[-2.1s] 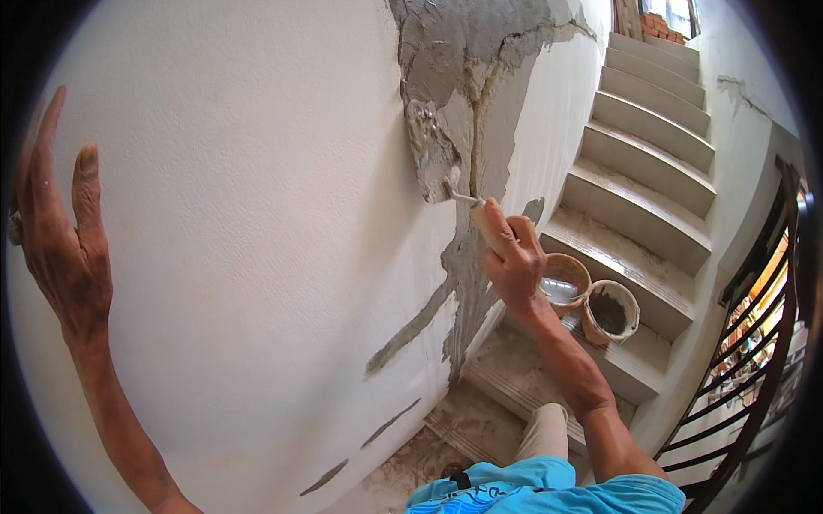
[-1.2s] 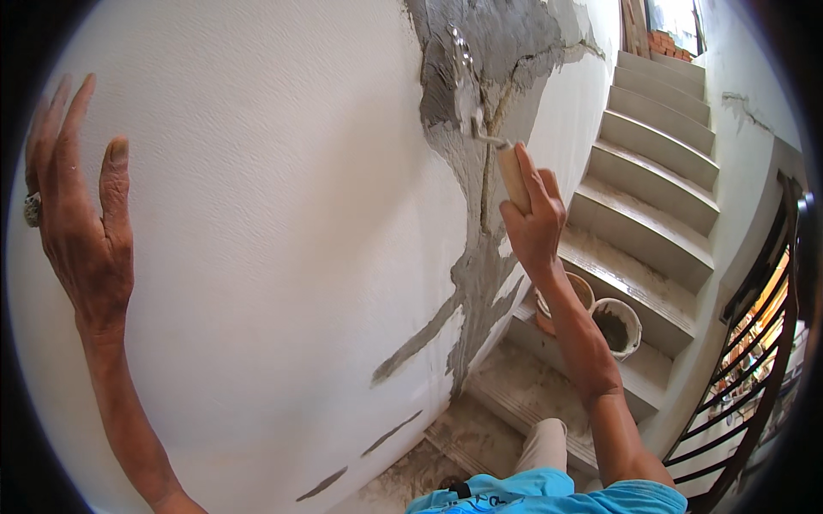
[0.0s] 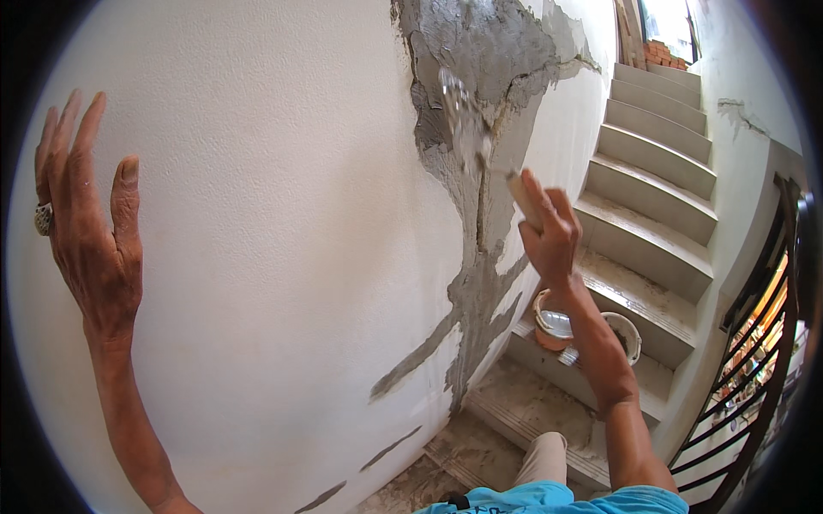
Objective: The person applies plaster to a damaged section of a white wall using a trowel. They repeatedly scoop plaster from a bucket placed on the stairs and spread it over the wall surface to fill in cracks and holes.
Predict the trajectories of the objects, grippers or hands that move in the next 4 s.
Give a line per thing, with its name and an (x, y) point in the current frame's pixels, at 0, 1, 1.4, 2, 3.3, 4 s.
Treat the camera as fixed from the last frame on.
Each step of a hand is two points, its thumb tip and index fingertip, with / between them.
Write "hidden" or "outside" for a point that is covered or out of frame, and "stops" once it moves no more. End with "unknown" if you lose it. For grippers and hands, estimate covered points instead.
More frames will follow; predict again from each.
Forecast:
metal trowel with wooden handle: (475, 144) (462, 166) (481, 138) (491, 171) (448, 195) (450, 124)
right hand: (533, 219)/(525, 175) (529, 218)/(513, 181) (533, 211)/(528, 164) (521, 250)/(530, 200) (503, 263)/(497, 221) (490, 216)/(496, 158)

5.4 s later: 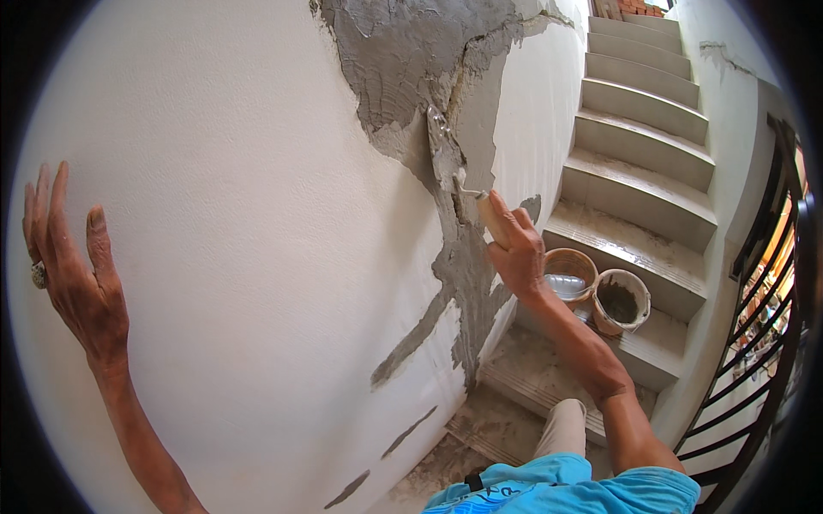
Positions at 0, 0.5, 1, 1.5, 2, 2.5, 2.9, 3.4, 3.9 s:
metal trowel with wooden handle: (450, 167) (457, 176) (451, 190) (408, 190) (410, 209) (588, 306) (628, 304) (615, 304) (614, 305)
left hand: (95, 213)/(70, 164) (90, 212)/(69, 167) (92, 212)/(70, 166) (96, 209)/(73, 162) (96, 206)/(74, 161) (254, 382)/(189, 354) (416, 487)/(417, 474) outside outside
right hand: (496, 238)/(495, 188) (503, 245)/(498, 197) (496, 263)/(492, 218) (465, 254)/(452, 217) (477, 266)/(461, 231) (597, 357)/(602, 333) (652, 323)/(654, 317) (639, 309)/(638, 310) (634, 311)/(634, 312)

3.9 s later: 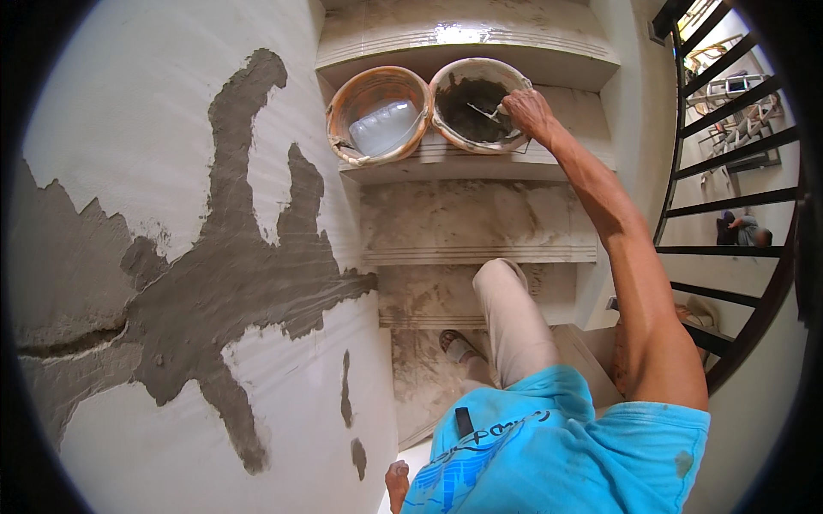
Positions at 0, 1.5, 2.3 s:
metal trowel with wooden handle: (476, 109) (491, 112) (513, 107)
left hand: (405, 467)/(404, 462) (405, 461)/(407, 457) (383, 444)/(374, 433)
right hand: (511, 106)/(512, 107) (542, 143)/(524, 139) (534, 154)/(519, 149)

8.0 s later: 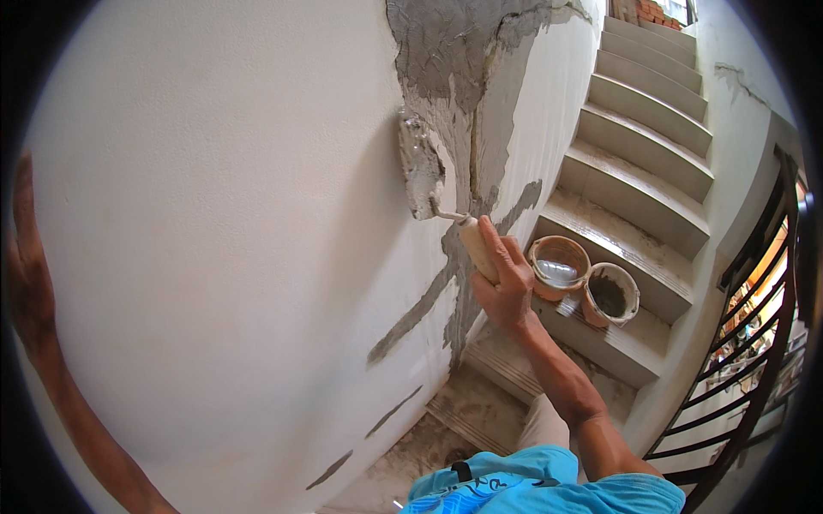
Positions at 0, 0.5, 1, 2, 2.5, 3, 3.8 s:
metal trowel with wooden handle: (427, 188) (448, 108) (489, 72) (474, 112) (469, 142) (446, 102) (435, 76)
right hand: (489, 262)/(490, 210) (491, 210)/(498, 151) (507, 164)/(527, 108) (517, 205)/(524, 149) (509, 227)/(518, 174) (499, 194)/(504, 137) (503, 174)/(502, 111)

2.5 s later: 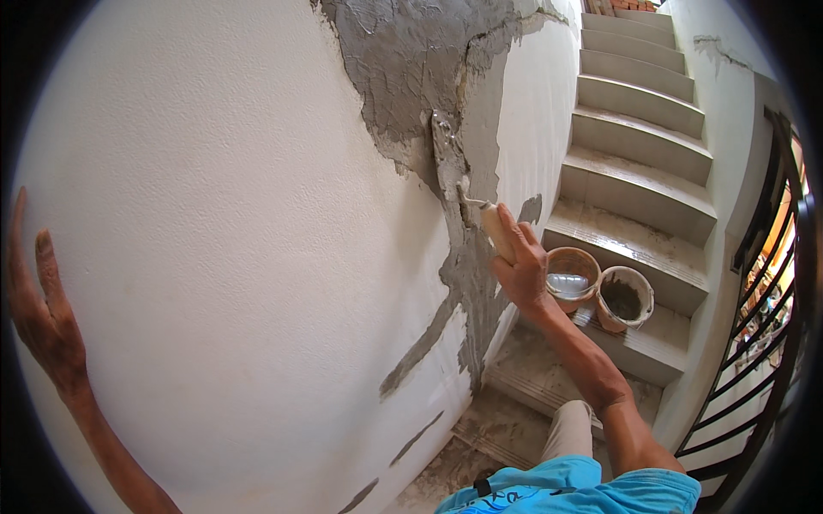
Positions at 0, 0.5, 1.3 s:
metal trowel with wooden handle: (454, 173) (424, 138) (408, 117)
right hand: (504, 251)/(504, 199) (489, 221)/(484, 165) (488, 202)/(476, 140)

